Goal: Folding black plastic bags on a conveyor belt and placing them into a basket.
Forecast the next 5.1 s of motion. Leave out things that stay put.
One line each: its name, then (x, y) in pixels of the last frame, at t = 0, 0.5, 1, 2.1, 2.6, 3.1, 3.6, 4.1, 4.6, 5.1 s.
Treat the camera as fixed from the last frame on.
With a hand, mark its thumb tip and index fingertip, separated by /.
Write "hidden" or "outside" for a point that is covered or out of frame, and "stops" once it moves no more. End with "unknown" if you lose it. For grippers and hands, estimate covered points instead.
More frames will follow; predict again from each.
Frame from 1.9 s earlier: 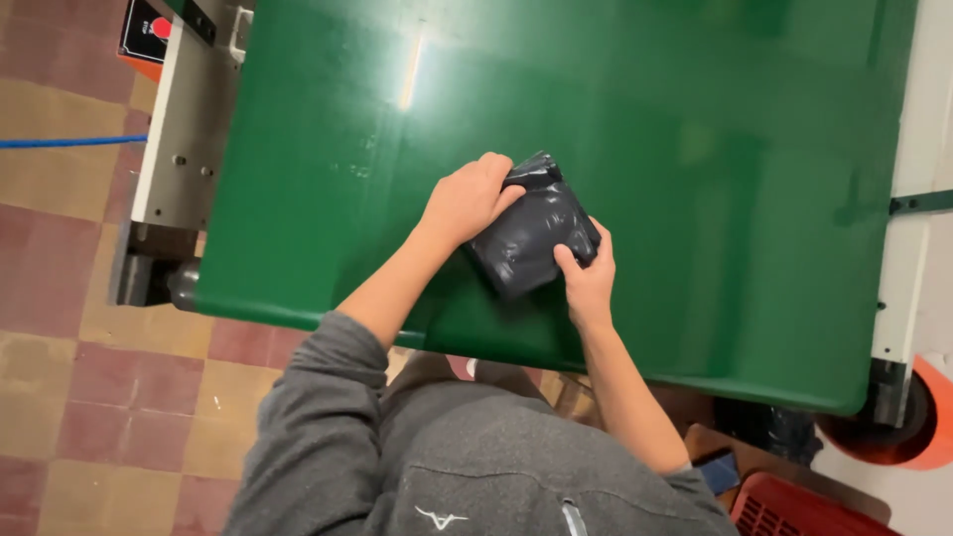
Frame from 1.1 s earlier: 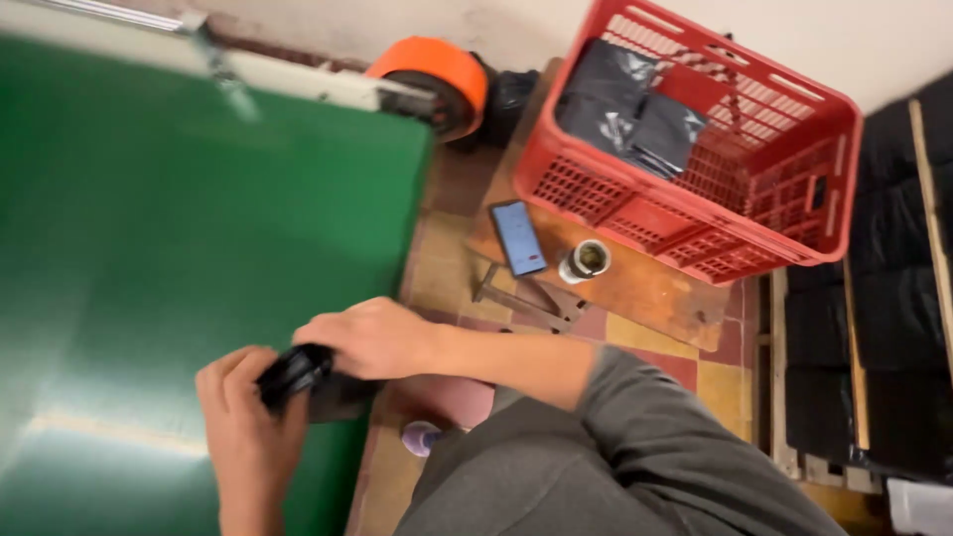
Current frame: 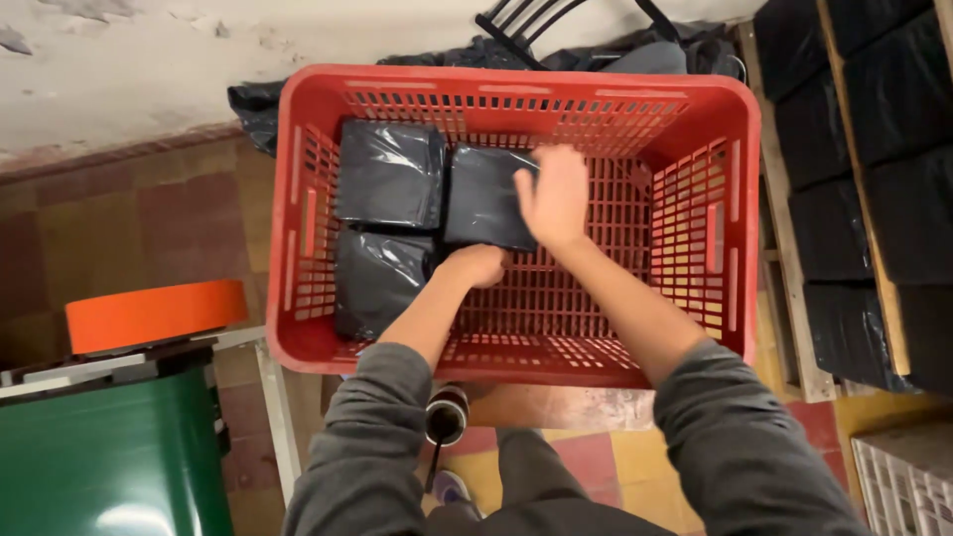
folded black plastic bag bundle: (493, 197) (515, 191) (445, 263) hidden hidden hidden hidden hidden hidden hidden
left hand: (500, 274)/(510, 274) (516, 270)/(525, 248) outside outside outside outside outside outside outside outside
right hand: (519, 179)/(532, 162) (490, 217)/(478, 198) (429, 227)/(430, 211) outside outside outside outside outside outside outside

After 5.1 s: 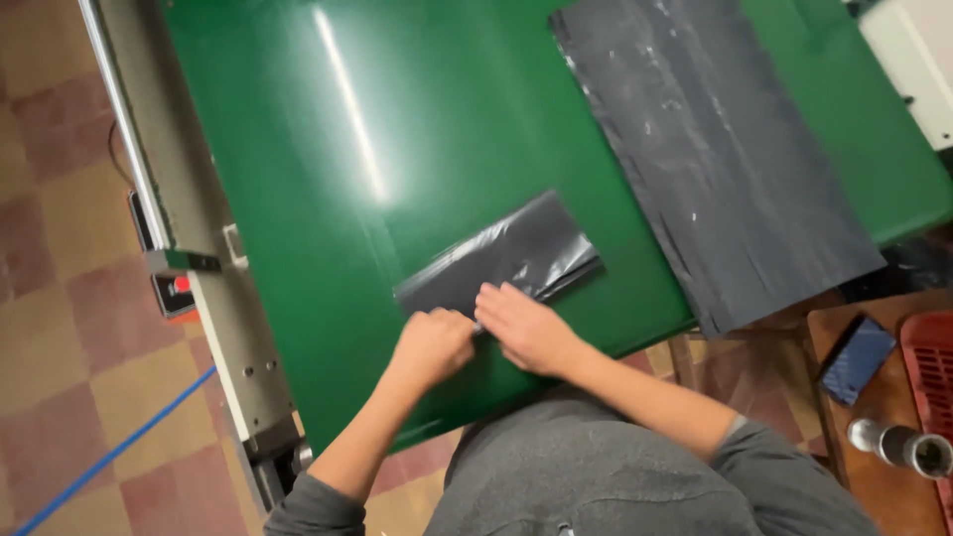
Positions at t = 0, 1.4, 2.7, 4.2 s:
glossy black plastic bag: (499, 265) (459, 340) stops
black plastic bag: (712, 149) (698, 184) (662, 153) (733, 147)
left hand: (461, 331)/(456, 325) (692, 303)/(685, 294) (538, 197)/(563, 190) (674, 172)/(662, 162)
right hand: (507, 335)/(485, 310) (838, 243)/(823, 230) (737, 156)/(727, 147) (745, 174)/(742, 159)

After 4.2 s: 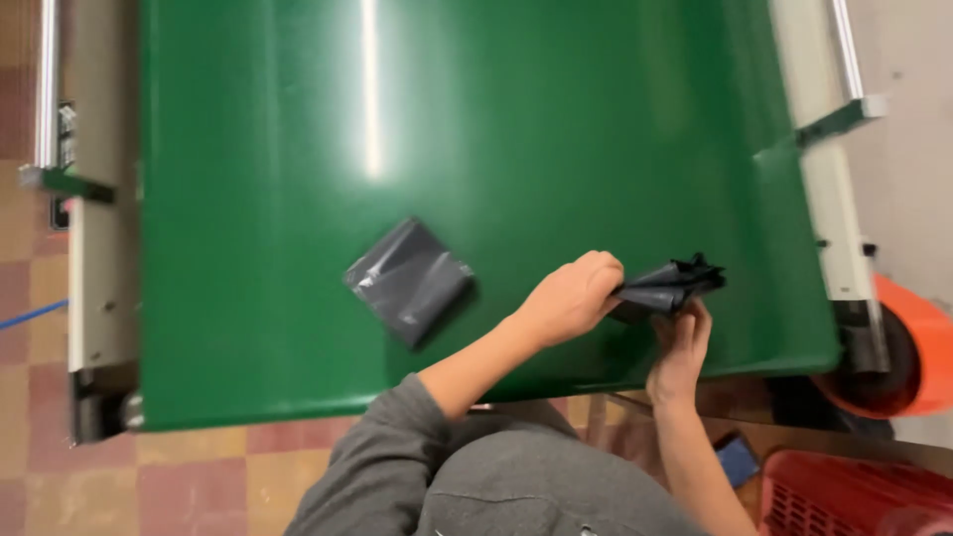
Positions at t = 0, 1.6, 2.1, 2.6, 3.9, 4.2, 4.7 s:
black plastic bag: (667, 289) outside outside hidden hidden hidden hidden
glossy black plastic bag: hidden hidden hidden hidden (242, 45) (242, 45) (347, 299)
right hand: (677, 313)/(681, 295) outside outside unknown

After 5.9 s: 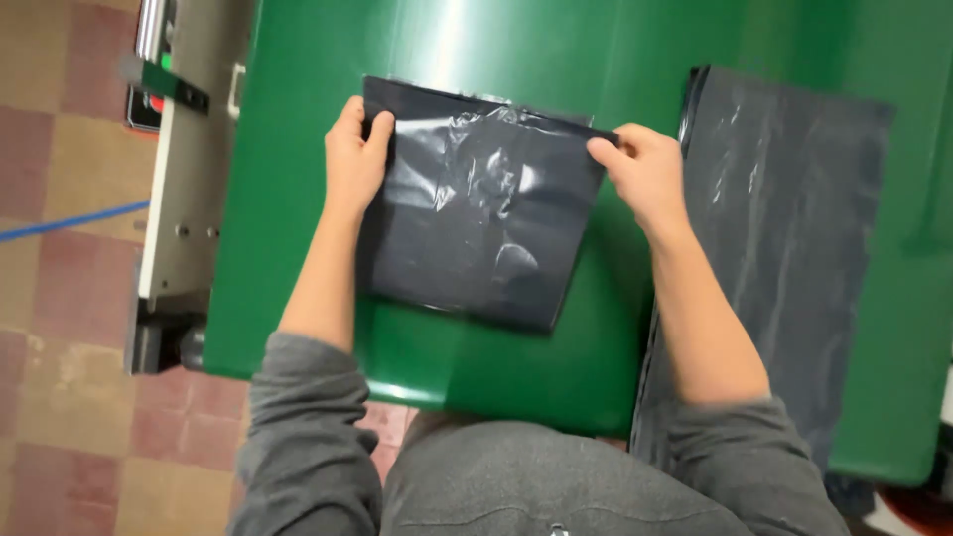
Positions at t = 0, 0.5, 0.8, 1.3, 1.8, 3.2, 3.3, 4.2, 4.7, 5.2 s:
glossy black plastic bag: (479, 205) (476, 205) (482, 197) (491, 224) (512, 274) (538, 235) stops
black plastic bag: (774, 268) (774, 268) (774, 268) (774, 268) (774, 268) (825, 202) (805, 187) (740, 211) (776, 215) (752, 239)
left hand: (390, 120)/(384, 120) (423, 158)/(401, 131) (403, 149)/(455, 161) (417, 213)/(407, 180) (474, 297)/(472, 295) (699, 231)/(691, 234) (687, 160)/(680, 158) (598, 184)/(650, 185) (684, 276)/(689, 250) (713, 203)/(692, 225)
right hand: (594, 151)/(602, 159) (539, 158)/(553, 134) (547, 151)/(548, 127) (559, 270)/(556, 262) (482, 325)/(479, 304) (903, 236)/(905, 221) (859, 153)/(864, 139) (823, 191)/(824, 183) (798, 267)/(796, 247) (745, 293)/(737, 277)

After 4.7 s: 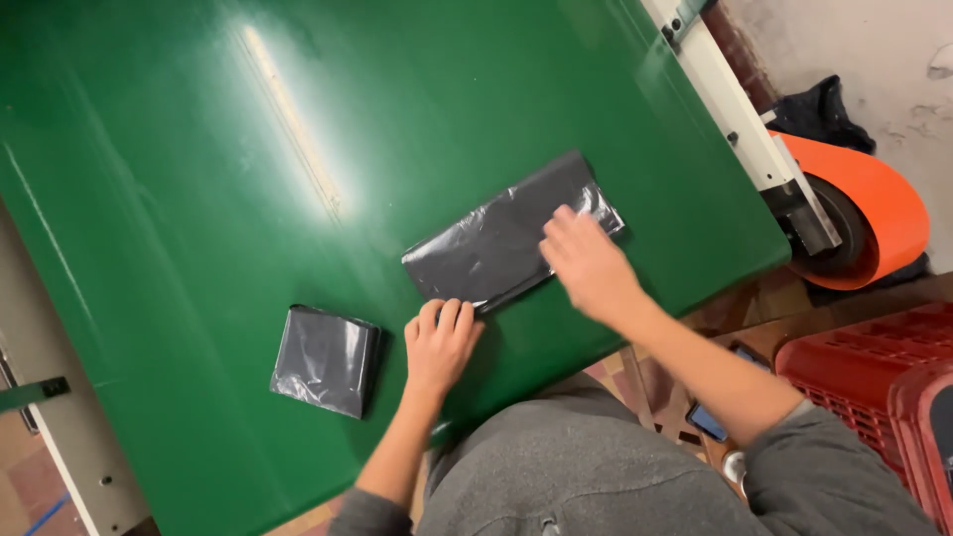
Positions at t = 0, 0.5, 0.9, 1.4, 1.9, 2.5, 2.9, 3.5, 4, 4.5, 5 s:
glossy black plastic bag: (326, 360) (326, 360) (326, 360) (373, 351) (376, 322) hidden hidden hidden hidden hidden hidden
black plastic bag: (509, 235) (531, 246) (545, 244) (385, 298) (379, 279) (408, 356) outside outside outside hidden hidden
left hand: (477, 320)/(461, 300) (480, 234)/(484, 256) (494, 233)/(480, 228) (328, 305)/(314, 293) (335, 273)/(297, 253) (404, 379)/(414, 355) (649, 449)/(666, 424) (627, 449)/(625, 425) (563, 444)/(552, 468) (496, 462)/(476, 469) (496, 471)/(470, 442)
right hand: (561, 266)/(547, 251) (553, 296)/(541, 284) (570, 270)/(575, 274) (401, 313)/(415, 262) (386, 278)/(396, 244) (442, 404)/(451, 353) outside outside outside (550, 415)/(553, 401) (556, 360)/(549, 337)

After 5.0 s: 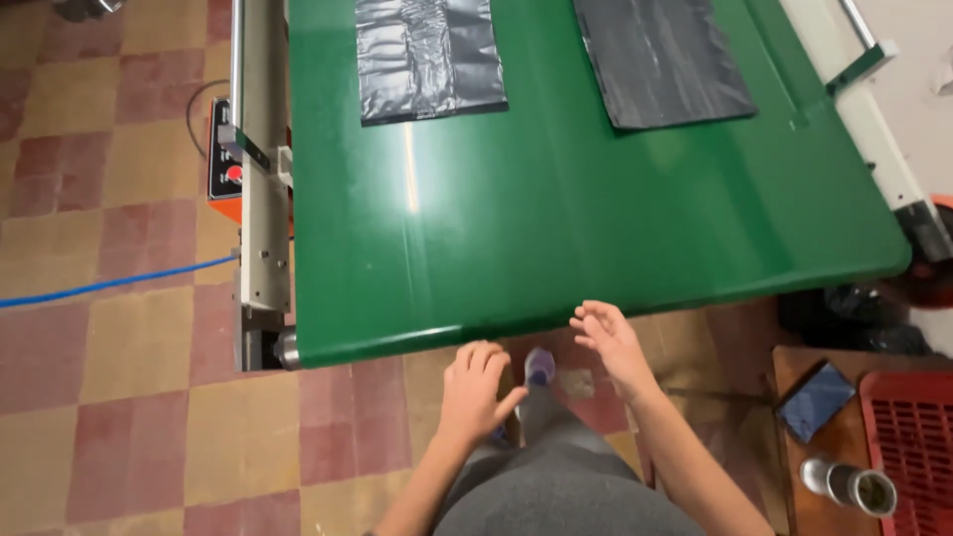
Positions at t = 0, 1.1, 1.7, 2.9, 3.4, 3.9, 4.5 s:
glossy black plastic bag: (429, 52) (461, 209) (478, 286) (509, 271) (525, 295) (511, 314) (476, 345)
black plastic bag: (660, 57) (660, 57) (660, 57) (660, 57) (660, 57) (660, 57) (648, 215)
left hand: (525, 394)/(507, 360) (484, 356)/(473, 333) (390, 253)/(386, 249) (410, 253)/(437, 250) (485, 344)/(477, 344) (492, 291)/(465, 292) (666, 377)/(669, 355)
right hand: (591, 320)/(586, 307) (540, 302)/(551, 303) (576, 227)/(561, 257) (565, 298)/(559, 289) (496, 362)/(490, 341) (542, 330)/(535, 329) (792, 353)/(776, 313)

